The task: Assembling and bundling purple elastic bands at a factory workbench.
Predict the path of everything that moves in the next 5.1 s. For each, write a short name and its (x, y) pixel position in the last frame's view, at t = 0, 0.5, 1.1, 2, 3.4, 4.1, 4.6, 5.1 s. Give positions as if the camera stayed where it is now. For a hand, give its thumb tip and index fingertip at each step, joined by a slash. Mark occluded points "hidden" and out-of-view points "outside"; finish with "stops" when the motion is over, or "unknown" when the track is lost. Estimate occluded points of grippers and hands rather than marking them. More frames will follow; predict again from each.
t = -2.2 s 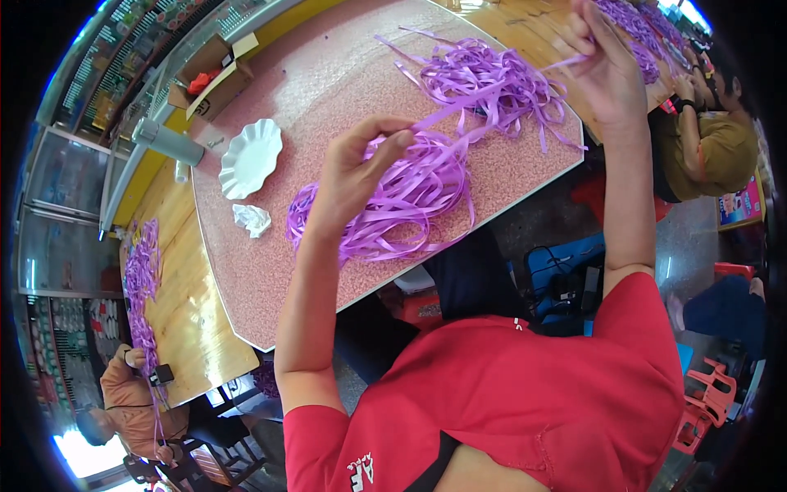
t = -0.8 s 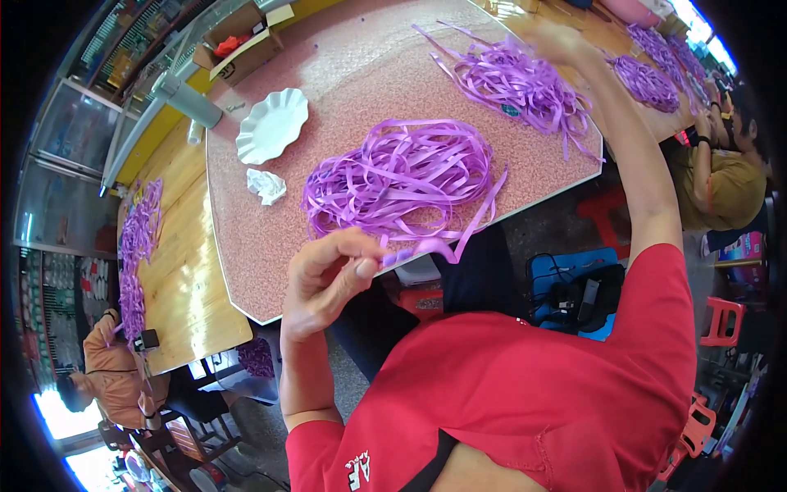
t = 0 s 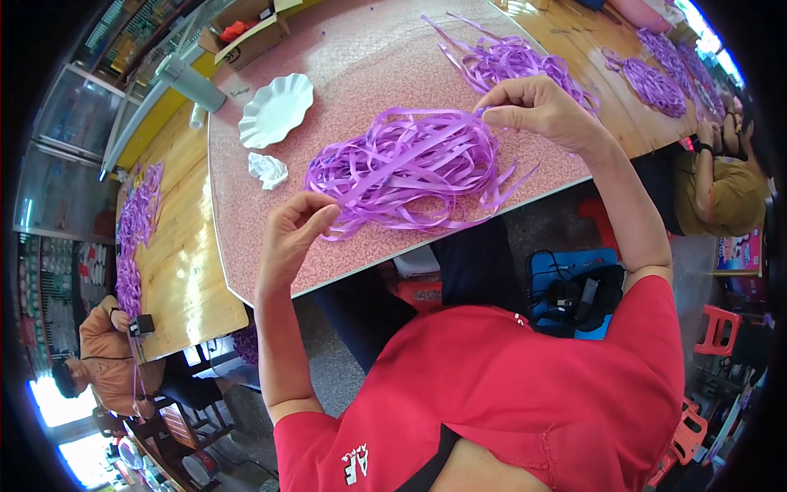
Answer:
purple band with plastic clasp ends: (412, 150) (416, 148) (384, 172) (399, 174) (381, 173) (373, 170) stops
left hand: (335, 208)/(338, 206) (320, 192)/(326, 187) (354, 172)/(368, 176) (396, 184)/(394, 184) (366, 173)/(375, 167) (372, 178)/(369, 170) (374, 172)/(363, 169) (371, 179)/(363, 169)
right hand: (486, 120)/(477, 116) (492, 136)/(481, 117) (403, 174)/(398, 163) (411, 166)/(404, 163) (389, 168)/(386, 167) (391, 176)/(386, 168) (384, 165)/(381, 168) (386, 168)/(388, 172)

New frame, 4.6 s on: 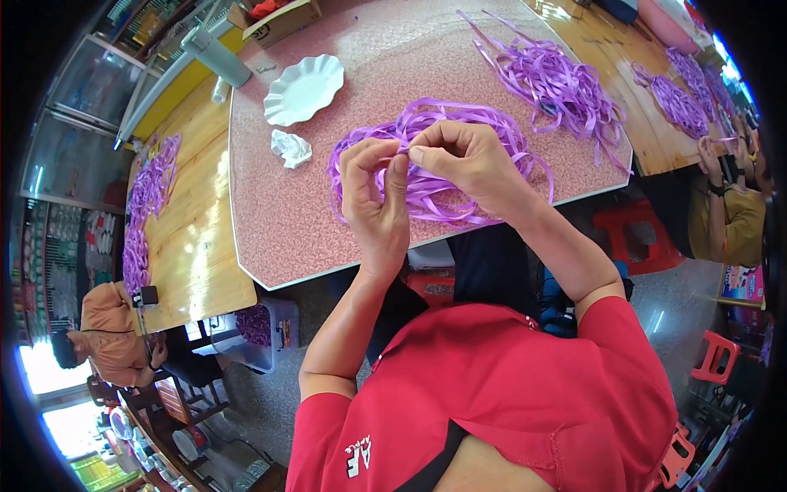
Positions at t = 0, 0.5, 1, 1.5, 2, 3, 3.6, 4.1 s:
purple band with plastic clasp ends: (405, 150) (406, 155) (399, 157) (407, 151) (406, 156) (417, 161) (422, 176) (431, 177)
left hand: (406, 159)/(395, 155) (402, 166)/(395, 154) (400, 161)/(392, 157) (397, 159)/(392, 147) (397, 162)/(392, 156) (413, 163)/(415, 164) (415, 168)/(422, 170) (431, 187)/(420, 165)
right hand: (417, 153)/(413, 156) (418, 156)/(420, 161) (408, 152)/(405, 158) (414, 147)/(409, 153) (417, 158)/(412, 153) (432, 162)/(421, 151) (446, 173)/(436, 160) (446, 174)/(448, 166)

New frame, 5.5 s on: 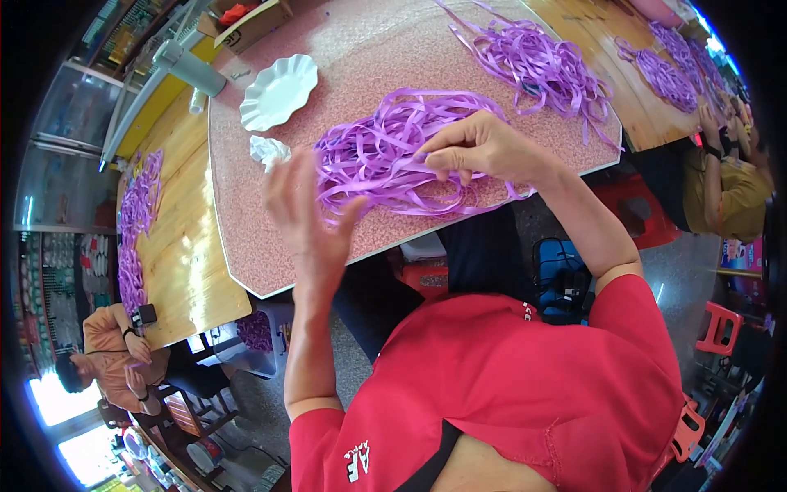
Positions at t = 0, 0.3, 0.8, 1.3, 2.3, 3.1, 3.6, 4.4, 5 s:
purple band with plastic clasp ends: (418, 157) (425, 182) (409, 178) (411, 196) (426, 162) (446, 122) (398, 151) (411, 209) (429, 201)
left hand: (346, 195)/(299, 164) (417, 189)/(422, 160) (405, 184)/(407, 181) (371, 213)/(383, 226) (223, 217)/(216, 214) (284, 152)/(314, 121) (252, 187)/(269, 169) (411, 199)/(416, 204) (408, 195)/(416, 185)
right hand: (434, 160)/(427, 160) (428, 187)/(425, 195) (425, 191)/(404, 163) (453, 185)/(443, 172) (563, 106)/(552, 101) (605, 116)/(593, 107) (656, 127)/(649, 122) (404, 197)/(394, 190) (412, 175)/(398, 168)

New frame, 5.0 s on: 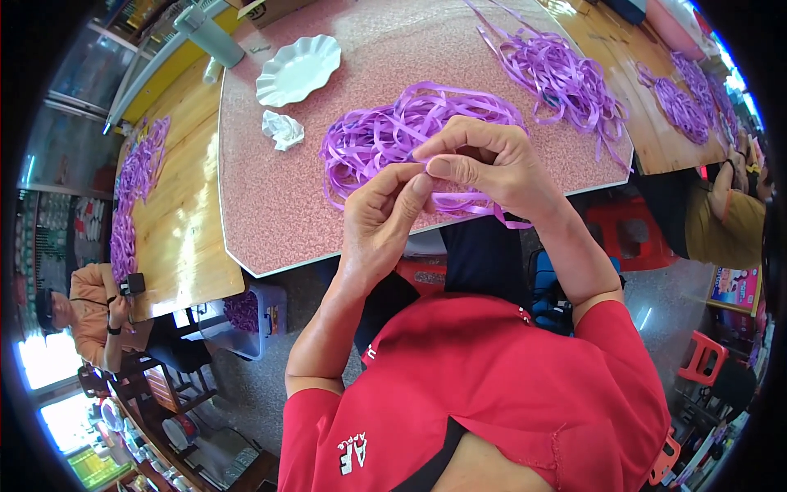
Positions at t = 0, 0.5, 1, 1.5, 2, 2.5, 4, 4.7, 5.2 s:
purple band with plastic clasp ends: (449, 194) (446, 190) (483, 183) (475, 168) (465, 173) (460, 115) (563, 147) (565, 170) (545, 113)
left hand: (428, 185)/(435, 178) (422, 178)/(428, 165) (471, 187)/(481, 195) (468, 179)/(483, 185) (460, 190)/(472, 183) (189, 199)/(199, 181) (412, 99)/(488, 76) (566, 167)/(588, 132) (348, 71)/(383, 50)
right hand: (437, 166)/(423, 158) (445, 168)/(429, 150) (552, 73)/(449, 72) (541, 77)/(427, 78) (480, 159)/(454, 157) (673, 140)/(666, 129) (649, 189)/(643, 158) (571, 197)/(580, 174) (704, 209)/(701, 197)

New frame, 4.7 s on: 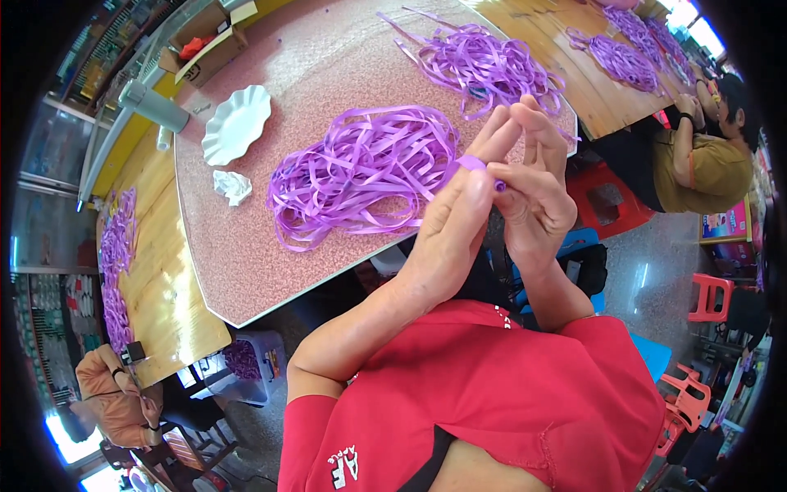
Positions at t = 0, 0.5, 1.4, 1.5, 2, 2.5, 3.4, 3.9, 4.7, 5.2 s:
purple band with plastic clasp ends: (473, 166) (455, 112) (397, 206) (360, 203) (288, 221) (277, 218) (307, 217) (356, 193) (396, 180) (393, 171)
left hand: (463, 166)/(497, 118) (262, 127)/(291, 97) (296, 188)/(323, 167) (317, 200)/(343, 181) (310, 222)/(318, 235) (294, 233)/(286, 223) (303, 226)/(306, 212) (353, 202)/(354, 193) (393, 190)/(389, 183) (389, 180)/(386, 172)
right hand: (488, 191)/(490, 166) (660, 154)/(653, 144) (500, 134)/(490, 120) (387, 194)/(375, 180) (292, 228)/(271, 217) (281, 225)/(268, 212) (322, 218)/(309, 204) (369, 194)/(357, 181) (412, 183)/(406, 174) (407, 172)/(399, 162)

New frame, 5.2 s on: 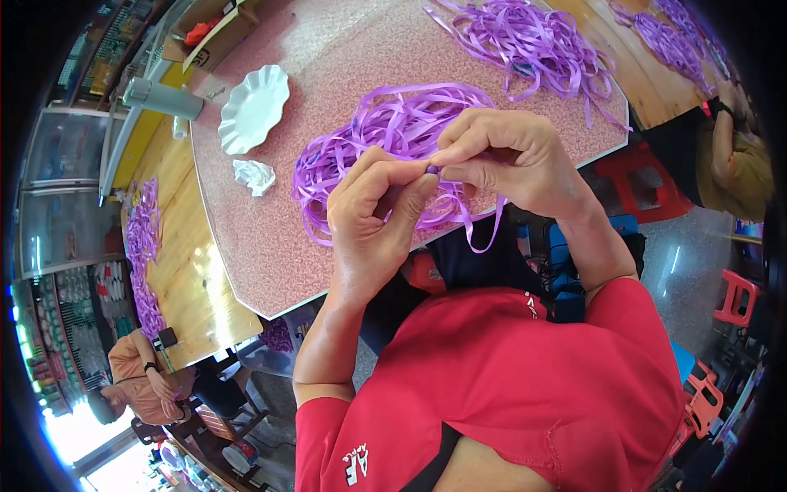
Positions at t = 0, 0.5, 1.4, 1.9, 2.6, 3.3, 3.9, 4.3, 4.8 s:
purple band with plastic clasp ends: (434, 172) (428, 161) (429, 164) (416, 152) (426, 171) (408, 189) (399, 183) (394, 182) (397, 207)
left hand: (429, 181)/(426, 173) (422, 168)/(417, 155) (426, 174)/(421, 161) (413, 162)/(404, 152) (437, 190)/(415, 167) (422, 190)/(400, 183) (383, 183)/(401, 175) (364, 180)/(391, 179) (397, 212)/(397, 196)
right hand: (450, 174)/(441, 164) (443, 159)/(431, 148) (448, 163)/(442, 157) (432, 160)/(419, 141) (442, 176)/(428, 159) (423, 196)/(413, 178) (413, 184)/(400, 176) (405, 190)/(397, 169) (415, 217)/(405, 199)

